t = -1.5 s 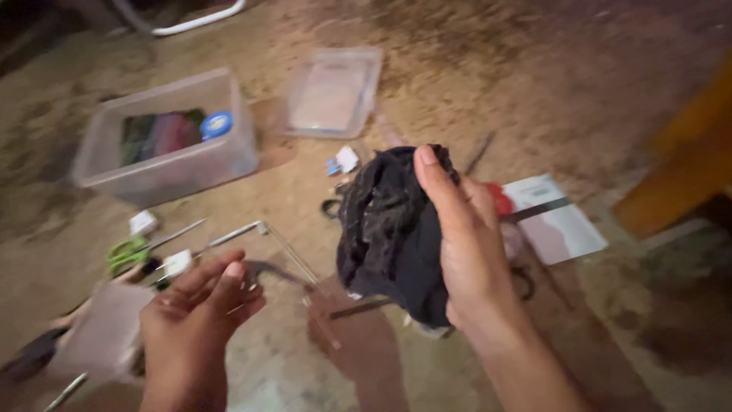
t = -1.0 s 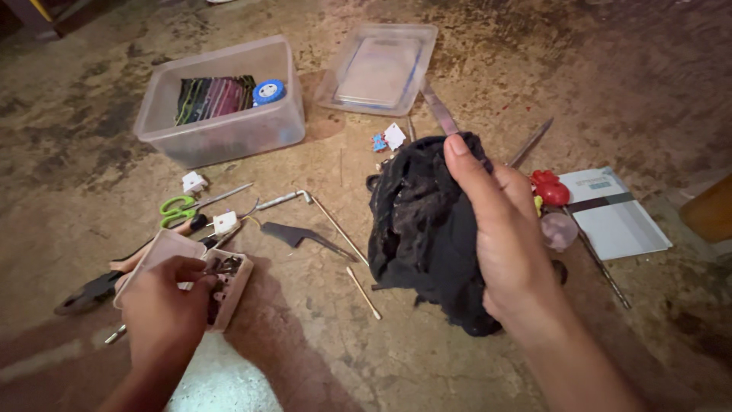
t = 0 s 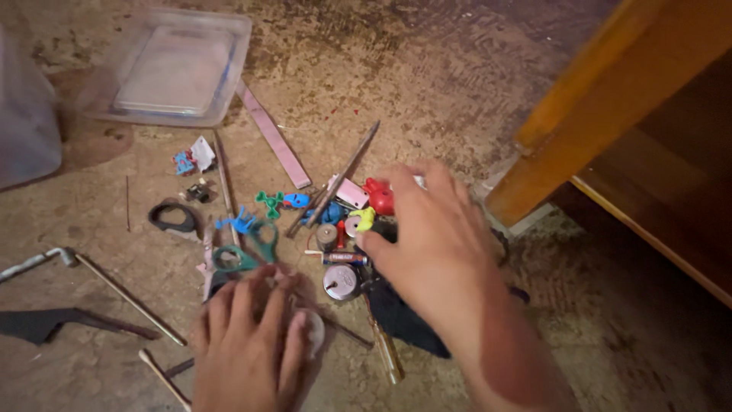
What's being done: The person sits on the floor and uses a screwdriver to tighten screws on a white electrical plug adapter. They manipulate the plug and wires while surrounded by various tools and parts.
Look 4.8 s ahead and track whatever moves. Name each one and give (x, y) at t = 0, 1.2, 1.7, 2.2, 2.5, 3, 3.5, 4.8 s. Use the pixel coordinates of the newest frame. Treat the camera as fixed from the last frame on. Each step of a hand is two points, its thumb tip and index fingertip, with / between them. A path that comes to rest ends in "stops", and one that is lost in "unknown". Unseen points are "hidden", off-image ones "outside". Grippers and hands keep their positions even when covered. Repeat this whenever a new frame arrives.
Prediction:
black cloth rag: (406, 315) (463, 284) stops
round silver padlock: (340, 282) (301, 294) (294, 269) (272, 278) (270, 273) (271, 273) (270, 276) hidden
yellow plastic toy: (363, 217) hidden (329, 230) hidden hidden hidden hidden (350, 242)
left hand: (302, 322)/(288, 276) (309, 307)/(281, 259) (318, 303)/(310, 245) (294, 297)/(250, 249) (290, 290)/(245, 237) (293, 288)/(248, 236) (293, 294)/(246, 238) (119, 89)/(175, 194)
right hand: (369, 239)/(386, 183) (356, 252)/(331, 202) (344, 262)/(329, 221) (301, 285)/(281, 223) (316, 259)/(306, 243) (314, 238)/(323, 231) (310, 257)/(321, 245) (217, 277)/(171, 278)

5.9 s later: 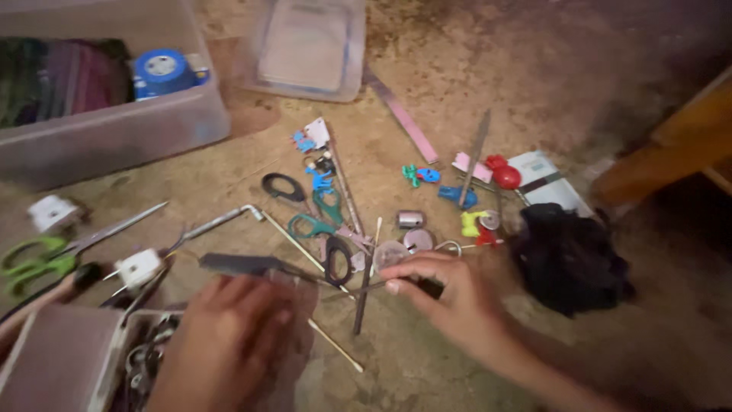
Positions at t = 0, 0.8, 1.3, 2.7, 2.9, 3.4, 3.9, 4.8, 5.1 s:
black cloth rag: (568, 261) (568, 261) (568, 261) (338, 373) (314, 366) (296, 373) (314, 343) outside outside
short dark metal rod: (417, 283) (334, 388) hidden hidden hidden hidden hidden hidden hidden
left hand: (281, 322)/(284, 296) (220, 367)/(241, 298) (258, 356)/(241, 299) (262, 326)/(376, 310) (238, 355)/(345, 319) (233, 328)/(310, 290) (330, 369)/(330, 368) (304, 365)/(320, 339) (305, 364)/(303, 328)
right hand: (392, 289)/(388, 276) outside/(336, 396) outside/(292, 389) (364, 395)/(365, 309) (345, 345)/(339, 298) (305, 368)/(314, 303) (359, 305)/(332, 307) (323, 367)/(327, 331) (328, 371)/(303, 343)

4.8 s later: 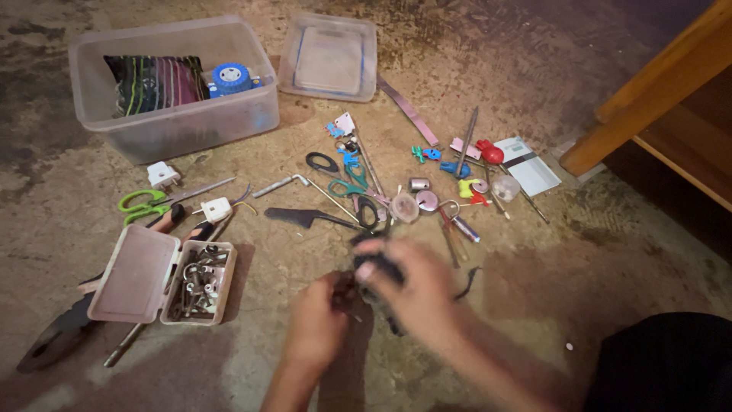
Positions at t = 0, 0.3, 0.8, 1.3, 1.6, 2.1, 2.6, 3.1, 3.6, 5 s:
black cloth rag: (377, 269) (400, 267) (429, 249) (408, 260) stops
cotton swab: (377, 267) (377, 267) (377, 267) (340, 291) (289, 278) hidden hidden hidden hidden hidden
left hand: (336, 303)/(348, 283) (339, 297)/(337, 270) (282, 285)/(303, 273) (301, 310)/(311, 277) (303, 300)/(298, 266) (301, 298)/(296, 273) (299, 304)/(300, 286) (285, 316)/(292, 265) (294, 294)/(290, 261) (239, 324)/(211, 267)
right hand: (362, 272)/(363, 249) (361, 290)/(343, 268) (409, 273)/(408, 249) (363, 300)/(361, 295) (312, 285)/(296, 273) (218, 281)/(210, 286) (229, 281)/(218, 282) (370, 293)/(358, 268) (382, 298)/(371, 282) (272, 320)/(262, 298)

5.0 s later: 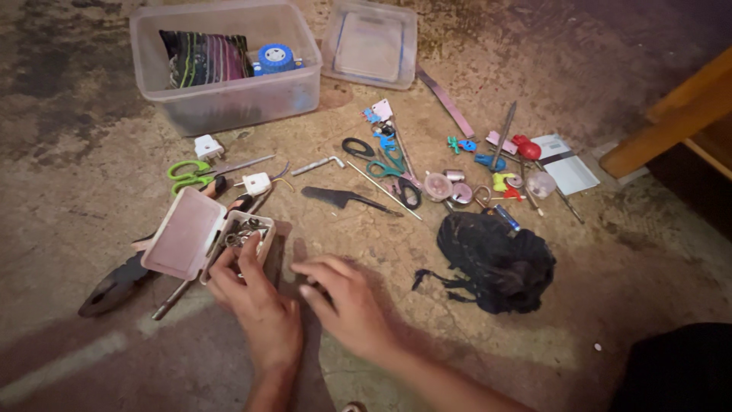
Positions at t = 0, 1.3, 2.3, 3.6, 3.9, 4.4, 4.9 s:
black cloth rag: (496, 261) (496, 261) (431, 259) (423, 302) (440, 303) (438, 299) (462, 282)
flat dark metal blade: hidden (438, 220) (379, 282) hidden hidden (345, 280) (340, 281)
left hand: (275, 293)/(255, 235) (384, 286)/(383, 199) (334, 248)/(349, 244) (331, 240)/(352, 227) (316, 242)/(352, 229) (309, 242)/(329, 255) (294, 255)/(278, 242)
right hand: (308, 292)/(299, 270) (446, 234)/(446, 227) (431, 276)/(431, 245) (361, 255)/(366, 256) (356, 267)/(362, 249) (435, 241)/(443, 238) (363, 296)/(360, 277)

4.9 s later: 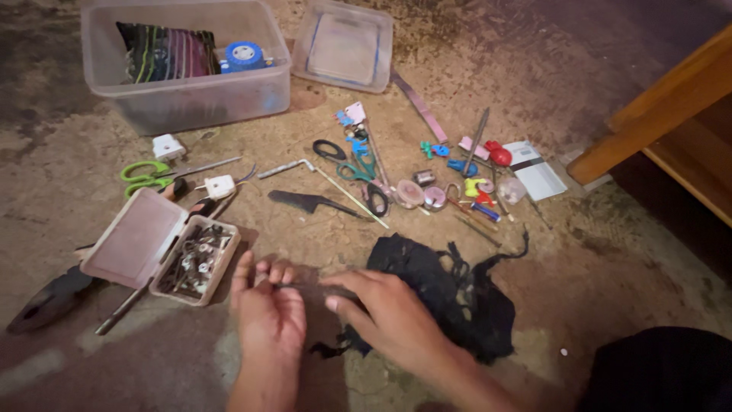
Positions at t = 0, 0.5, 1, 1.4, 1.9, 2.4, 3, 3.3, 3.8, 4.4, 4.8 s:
flat dark metal blade: (309, 287) (303, 251) (273, 276) (259, 288) (252, 273) (255, 300) (255, 312) (263, 310) stops
left hand: (263, 261)/(246, 247) (265, 285)/(277, 248) (244, 308)/(246, 285) (249, 303)/(228, 281) (231, 300)/(219, 273) (220, 328)/(214, 283) (175, 303)/(139, 297) (138, 305)/(108, 298) (149, 307)/(128, 292) (168, 295)/(128, 287) (218, 293)/(171, 273)
right hand: (331, 303)/(328, 283) (307, 241)/(304, 244) (268, 263)/(268, 252) (265, 282)/(261, 273) (257, 277)/(241, 239) (273, 294)/(267, 275) (279, 294)/(276, 281) (226, 275)/(220, 262) (204, 264)/(196, 267) (226, 234)/(207, 232) (298, 302)/(288, 289)

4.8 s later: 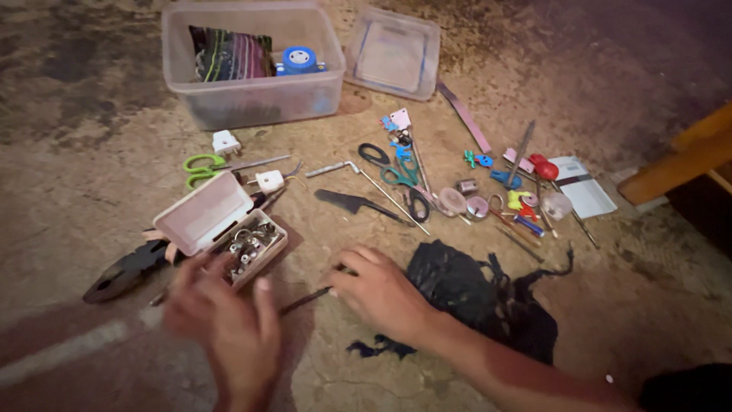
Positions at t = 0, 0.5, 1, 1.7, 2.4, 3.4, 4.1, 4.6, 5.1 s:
black cloth rag: (480, 298) (450, 318) (494, 331) (494, 331) (494, 331) (494, 331) (473, 314) (471, 306) (460, 295)
small metal screw: hidden hidden hidden hidden hidden (406, 233) (432, 274) (424, 274) (414, 259)
left hand: (265, 282)/(226, 260) (351, 313)/(351, 269) (407, 282)/(444, 231) (538, 295)/(571, 246) (500, 267)/(536, 204) (393, 253)/(404, 251) (431, 283)/(440, 279) (431, 267)/(439, 272) (412, 255)/(420, 257)
right hand: (336, 298)/(328, 285) (434, 270)/(430, 253) (492, 275)/(490, 271) (566, 203)/(560, 196) (561, 266)/(571, 259) (480, 297)/(488, 287) (461, 259)/(454, 244) (451, 260)/(444, 254) (428, 254)/(425, 242)

